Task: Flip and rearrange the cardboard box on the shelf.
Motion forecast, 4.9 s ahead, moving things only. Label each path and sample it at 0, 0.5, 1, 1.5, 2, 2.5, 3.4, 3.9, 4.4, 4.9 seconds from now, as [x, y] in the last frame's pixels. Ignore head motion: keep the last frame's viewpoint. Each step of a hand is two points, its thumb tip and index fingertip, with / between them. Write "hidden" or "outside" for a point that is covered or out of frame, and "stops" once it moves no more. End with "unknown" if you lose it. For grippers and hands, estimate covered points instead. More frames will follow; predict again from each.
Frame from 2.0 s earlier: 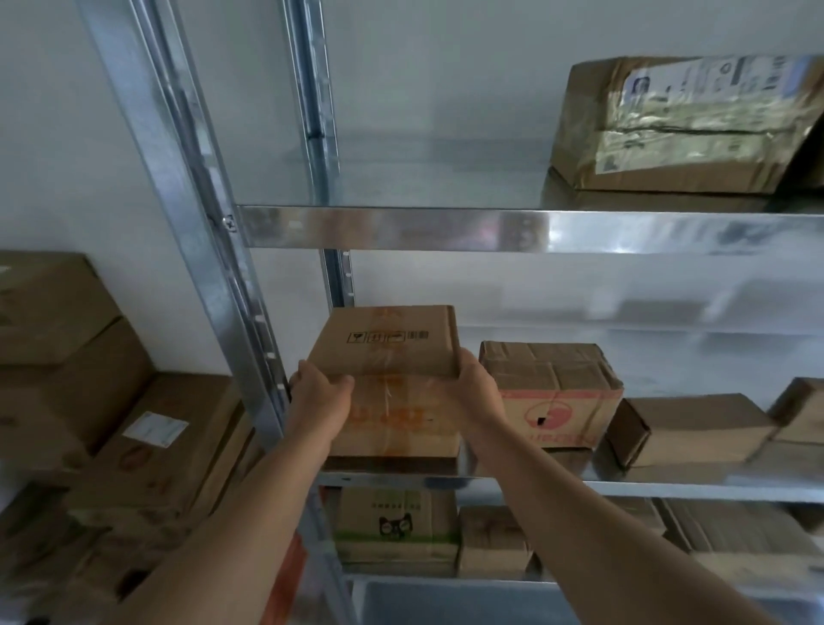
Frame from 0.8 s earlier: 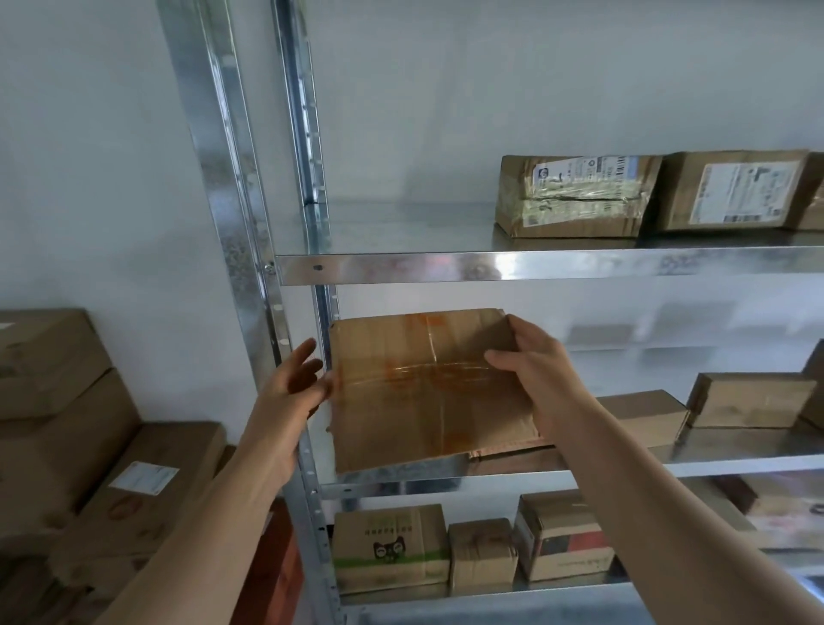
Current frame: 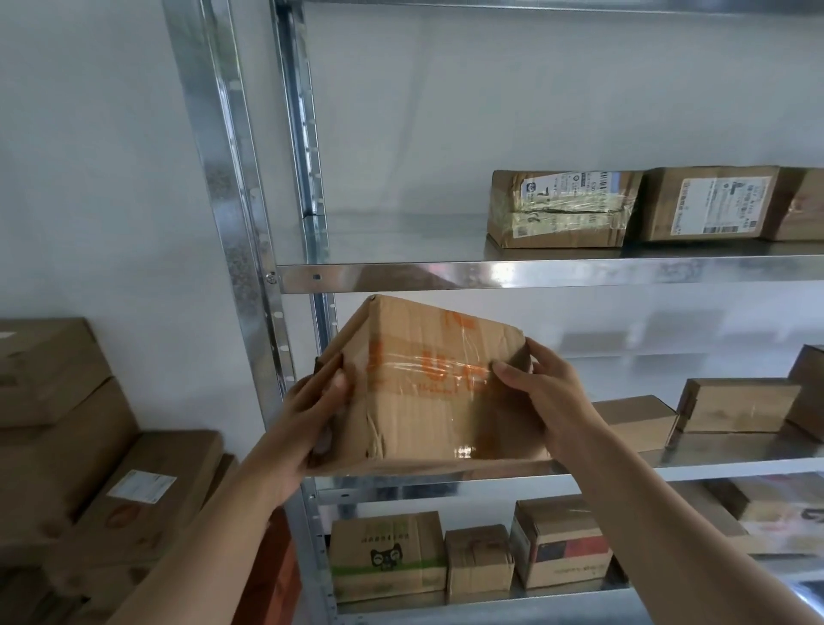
large cardboard box labeled 8825: [425, 387] [414, 393] [403, 381] [454, 371] [425, 403] [408, 415] [376, 418] [385, 437] [386, 411] [382, 409]
left hand: [351, 372]/[357, 358] [329, 398]/[333, 375] [328, 373]/[324, 349] [380, 337]/[393, 332] [346, 401]/[349, 389] [327, 400]/[333, 411] [302, 398]/[299, 398] [333, 419]/[318, 410] [347, 418]/[334, 408] [348, 413]/[340, 400]
right hand: [490, 362]/[506, 340] [506, 378]/[514, 376] [502, 351]/[471, 367] [529, 369]/[530, 372] [523, 396]/[498, 410] [518, 423]/[482, 432] [474, 360]/[451, 400] [441, 409]/[436, 394] [437, 416]/[438, 397] [432, 415]/[426, 411]

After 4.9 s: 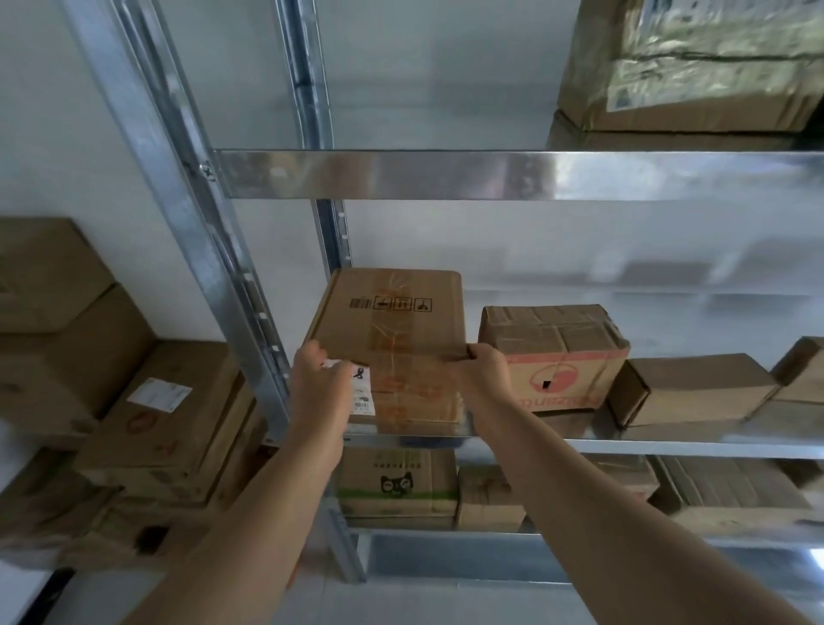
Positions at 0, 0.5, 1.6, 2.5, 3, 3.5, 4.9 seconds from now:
large cardboard box labeled 8825: [390, 350] [370, 342] stops
cardboard box with red print: [554, 357] [554, 357] [609, 341] [706, 347] [664, 349] [666, 355] [634, 334]
left hand: [342, 359]/[334, 342] [472, 338]/[466, 322] [516, 334]/[520, 335] [599, 321]/[580, 325] [676, 344]/[583, 314] [667, 328]/[596, 295] [603, 298]/[580, 305]
right hand: [450, 365]/[444, 359] [573, 352]/[565, 322] [654, 334]/[642, 308] [754, 334]/[762, 281] [698, 312]/[696, 302] [767, 298]/[670, 297] [783, 327]/[696, 339]

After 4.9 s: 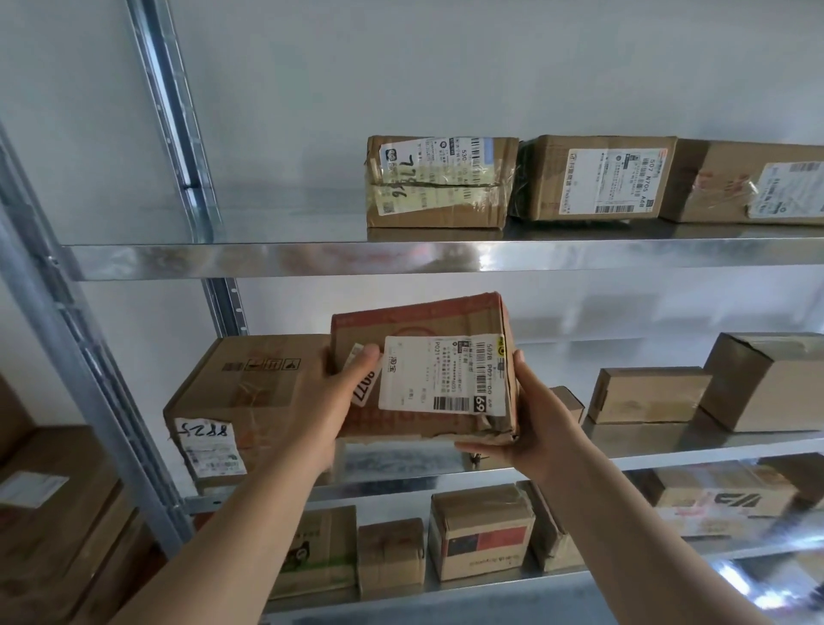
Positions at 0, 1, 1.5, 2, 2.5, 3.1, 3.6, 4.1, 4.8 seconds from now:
cardboard box with red print: [422, 370] [414, 405] [410, 404] [407, 410] [391, 409] stops
small oblong cardboard box with yellow-marked label: [564, 406] [564, 406] [564, 406] [564, 406] [564, 406] [551, 406] [581, 389] [616, 356] [626, 358]
left hand: [375, 342]/[371, 350] [376, 357]/[366, 370] [369, 357]/[357, 371] [375, 366]/[351, 375] [464, 365]/[447, 364] [498, 388]/[472, 399] [503, 365]/[474, 371] [522, 360]/[524, 338] [607, 351]/[581, 337]
right hand: [517, 356]/[474, 371] [487, 351]/[474, 365] [474, 410]/[456, 388] [470, 414]/[463, 403] [550, 406]/[535, 379] [572, 420]/[570, 409] [607, 406]/[590, 384] [645, 345]/[644, 328] [638, 356]/[642, 339]

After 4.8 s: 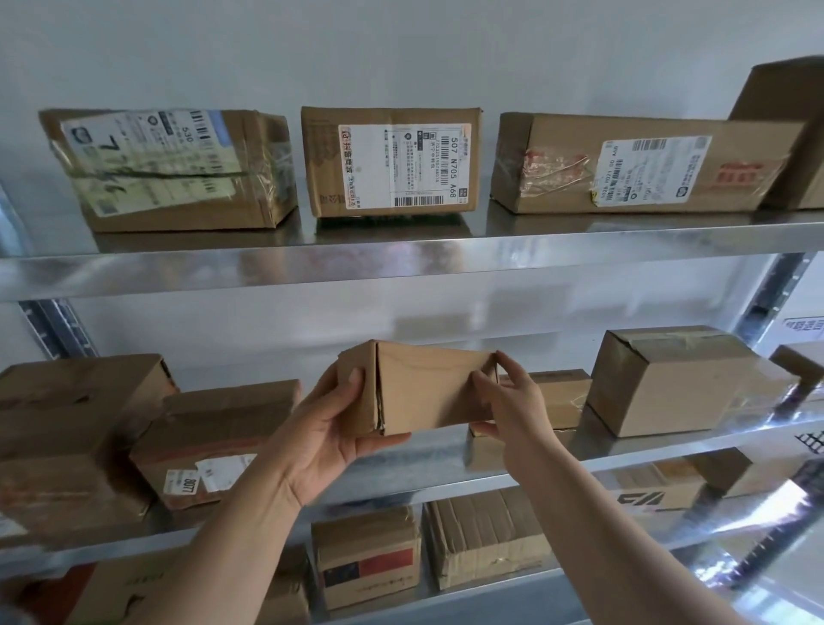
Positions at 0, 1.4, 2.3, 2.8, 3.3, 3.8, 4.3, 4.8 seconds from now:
small oblong cardboard box with yellow-marked label: [418, 388] [434, 380] [431, 377] [415, 406] [405, 423] [401, 432] stops
flat cardboard box with blue-marked label: [560, 397] [560, 397] [560, 397] [560, 397] [560, 397] [560, 397] [560, 397] [539, 396]
left hand: [371, 387]/[384, 359] [357, 354]/[346, 349] [349, 364]/[362, 370] [357, 397]/[339, 372] [320, 401]/[303, 406] [339, 379]/[299, 382] [438, 348]/[436, 355] [489, 355]/[466, 382]
right hand: [476, 373]/[490, 350] [486, 336]/[470, 362] [509, 334]/[468, 351] [474, 372]/[463, 370] [456, 384]/[443, 386] [462, 389]/[459, 386] [568, 357]/[558, 345] [597, 354]/[578, 375]

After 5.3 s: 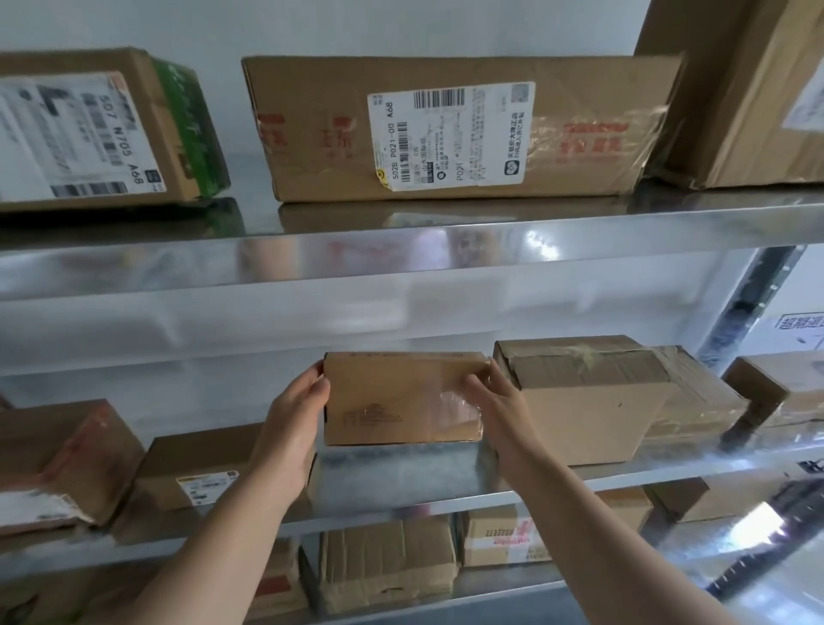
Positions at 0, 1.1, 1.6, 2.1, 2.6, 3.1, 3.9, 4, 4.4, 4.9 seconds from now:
flat cardboard box with blue-marked label: [404, 398] [390, 430] [380, 416] [370, 414] [398, 400] [390, 401] [399, 411] [395, 411] [393, 421] [391, 431]
left hand: [326, 376]/[330, 359] [307, 365]/[320, 368] [315, 377]/[319, 384] [352, 357]/[336, 364] [316, 413]/[310, 365] [329, 399]/[313, 369] [341, 418]/[329, 387] [342, 407]/[329, 390] [328, 385]/[324, 393] [329, 379]/[319, 380]
right hand: [467, 386]/[461, 386] [487, 364]/[475, 377] [480, 358]/[471, 360] [384, 422]/[378, 361] [449, 421]/[446, 366] [457, 410]/[450, 382] [448, 434]/[446, 397] [440, 434]/[439, 399] [430, 447]/[425, 415] [435, 435]/[447, 408]

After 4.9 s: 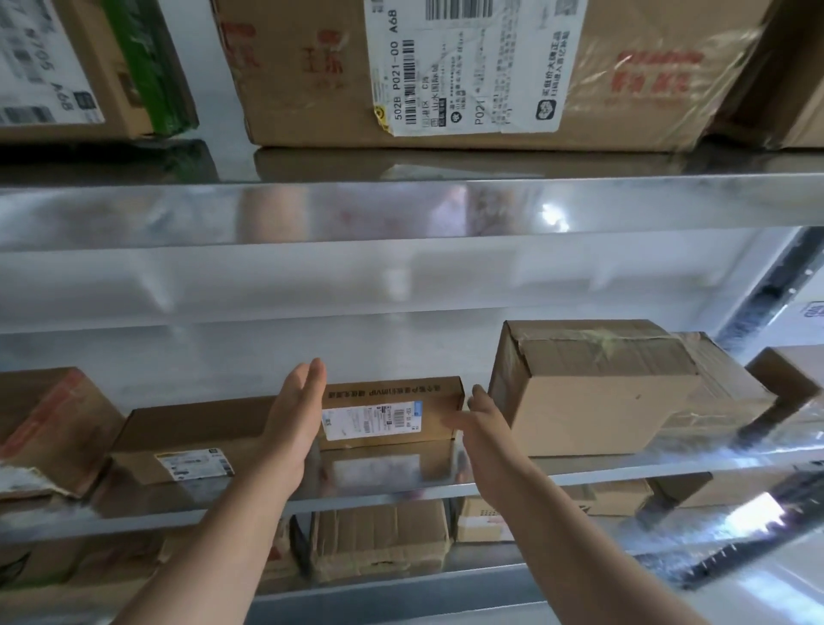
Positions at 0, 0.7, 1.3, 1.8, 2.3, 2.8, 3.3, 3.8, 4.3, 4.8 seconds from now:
plain cardboard box with orange tape: [592, 387] [592, 387] [609, 392] [670, 397] [655, 393] [653, 398] [653, 404] [637, 393] [656, 383] [690, 376]
left hand: [320, 357]/[310, 356] [494, 331]/[470, 323] [518, 352]/[489, 375] [577, 353]/[540, 344] [573, 346]/[521, 367] [499, 333]/[521, 377] [522, 328]/[520, 361] [548, 335]/[514, 349] [565, 318]/[520, 326] [633, 311]/[576, 311]
right hand: [434, 423]/[448, 392] [667, 386]/[669, 322] [695, 427]/[661, 390] [749, 388]/[737, 335] [760, 376]/[753, 343] [780, 343]/[741, 357] [791, 316]/[735, 360] [799, 297]/[713, 350] [807, 288]/[669, 355] [821, 291]/[715, 327]

